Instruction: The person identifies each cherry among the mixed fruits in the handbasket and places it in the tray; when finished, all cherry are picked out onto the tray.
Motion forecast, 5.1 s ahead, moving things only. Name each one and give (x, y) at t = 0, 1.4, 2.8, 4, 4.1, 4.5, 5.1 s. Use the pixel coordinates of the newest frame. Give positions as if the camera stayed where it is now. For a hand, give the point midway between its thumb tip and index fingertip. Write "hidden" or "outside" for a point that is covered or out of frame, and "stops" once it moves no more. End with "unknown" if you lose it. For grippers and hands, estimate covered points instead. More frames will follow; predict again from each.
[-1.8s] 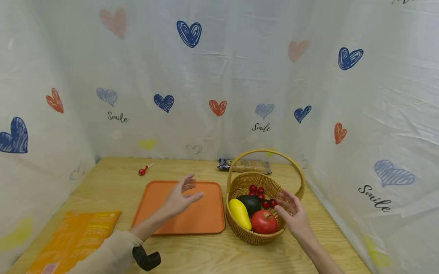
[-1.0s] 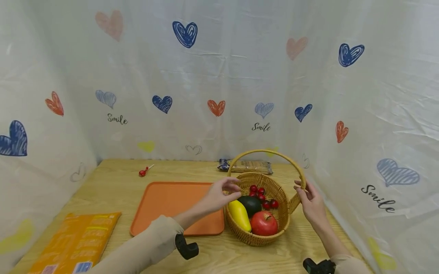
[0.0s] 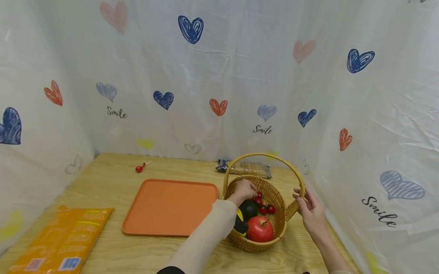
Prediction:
dark red cherry: hidden (250, 200) (202, 189) stops
left hand: (256, 196) (253, 204) (202, 189) (252, 203) (260, 205) (268, 204) (270, 209)

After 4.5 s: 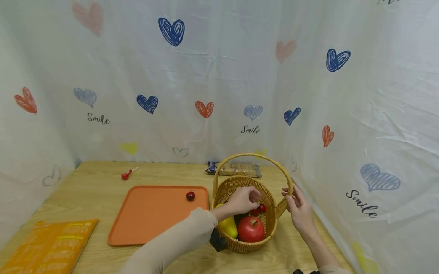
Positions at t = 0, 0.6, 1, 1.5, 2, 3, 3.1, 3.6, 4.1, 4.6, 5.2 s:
red cherry: (256, 212) hidden hidden hidden (258, 206) (203, 194) (193, 192) (167, 189) (166, 193) stops
left hand: (259, 204) (261, 209) (259, 214) (257, 217) (258, 208) (203, 194) (193, 192) (165, 190) (166, 191) (210, 195) (251, 206)

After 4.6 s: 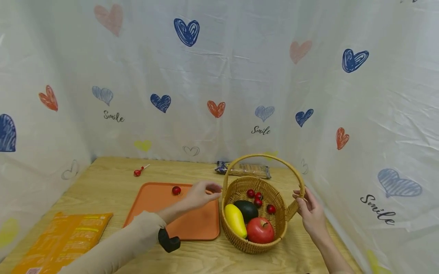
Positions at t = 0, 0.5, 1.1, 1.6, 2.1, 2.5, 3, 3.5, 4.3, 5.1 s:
red cherry: (271, 209) (271, 209) (271, 209) (271, 209) (274, 209) (273, 200) (269, 209) (216, 196) (152, 185) hidden
left hand: (221, 194) (262, 207) (276, 202) (276, 206) (271, 214) (274, 206) (270, 213) (216, 198) (150, 186) (173, 179)

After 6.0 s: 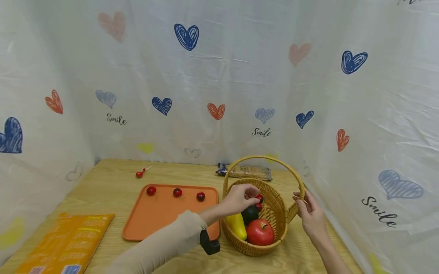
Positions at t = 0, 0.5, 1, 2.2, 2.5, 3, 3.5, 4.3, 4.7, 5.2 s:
red cherry: (259, 206) (259, 206) hidden (263, 211) (250, 216) (201, 211) (195, 217) (194, 222) stops
left hand: (259, 198) (264, 197) (263, 209) (268, 216) (253, 220) (204, 213) (197, 221) (220, 207) (253, 210) (261, 195)

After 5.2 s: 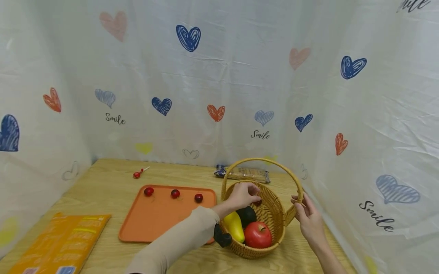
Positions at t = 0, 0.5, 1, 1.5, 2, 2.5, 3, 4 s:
red cherry: hidden hidden hidden (251, 194) (252, 199) (253, 206) (226, 215) (169, 215)
left hand: (260, 197) (258, 195) (248, 198) (252, 196) (255, 201) (255, 210) (227, 216) (169, 216)

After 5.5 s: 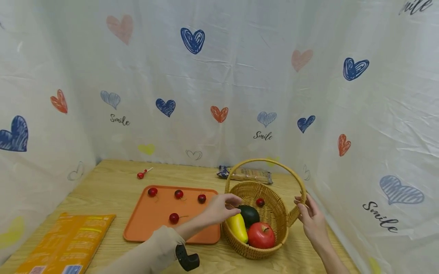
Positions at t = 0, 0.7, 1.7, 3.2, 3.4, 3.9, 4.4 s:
red cherry: (260, 202) (260, 202) (260, 202) (263, 194) (263, 195) (261, 210) (245, 218)
left hand: (240, 208) (257, 198) (264, 197) (268, 202) (268, 203) (266, 216) (248, 223)

